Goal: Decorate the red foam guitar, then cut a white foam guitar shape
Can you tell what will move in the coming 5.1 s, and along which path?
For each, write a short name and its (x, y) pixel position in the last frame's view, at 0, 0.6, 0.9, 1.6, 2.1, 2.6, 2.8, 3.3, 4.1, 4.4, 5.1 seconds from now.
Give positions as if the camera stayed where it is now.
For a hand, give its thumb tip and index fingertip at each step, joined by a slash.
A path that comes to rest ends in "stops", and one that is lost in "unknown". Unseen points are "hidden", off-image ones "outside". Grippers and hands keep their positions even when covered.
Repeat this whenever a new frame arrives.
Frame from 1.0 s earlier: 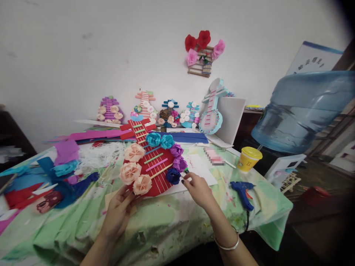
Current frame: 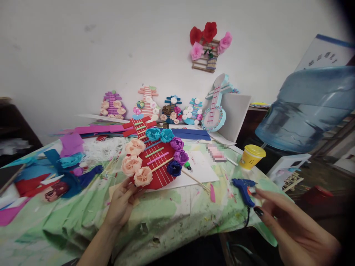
red foam guitar with paper flowers: (154, 154) (156, 155) (155, 154) (154, 154) (156, 154) (158, 154) (158, 154) (157, 155) (168, 137) (173, 137) (175, 140)
left hand: (139, 182)/(138, 174) (140, 184)/(137, 174) (140, 183)/(138, 174) (140, 183)/(138, 173) (142, 184)/(139, 176) (142, 183)/(139, 177) (143, 183)/(140, 178) (144, 181)/(143, 175) (153, 154)/(152, 153) (158, 152)/(157, 151) (160, 154)/(160, 153)
right hand: (261, 210)/(261, 195) (178, 180)/(175, 187) (189, 180)/(185, 187) unknown

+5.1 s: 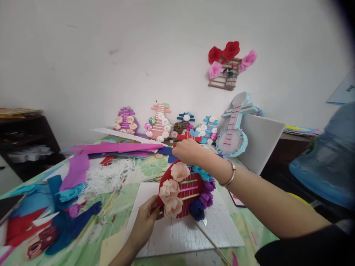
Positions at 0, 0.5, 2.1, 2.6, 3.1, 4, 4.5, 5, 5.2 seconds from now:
red foam guitar with paper flowers: (187, 181) (184, 180) (178, 178) (170, 152) (179, 152) (188, 164) (188, 164) (181, 162) (176, 166)
left hand: (167, 206)/(167, 198) (164, 203)/(163, 195) (158, 201)/(157, 193) (153, 168)/(152, 161) (164, 170)/(163, 163) (170, 192)/(167, 183) (170, 193)/(167, 184) (166, 190)/(162, 181) (162, 191)/(159, 180)
right hand: (181, 153)/(178, 157) (227, 58)/(224, 56) (224, 143)/(217, 149) unknown

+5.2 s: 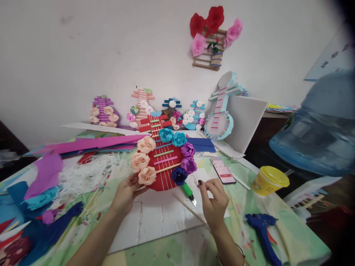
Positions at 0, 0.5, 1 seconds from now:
right hand: (201, 184)/(199, 189) (191, 180)/(190, 179) (192, 180)/(193, 176)

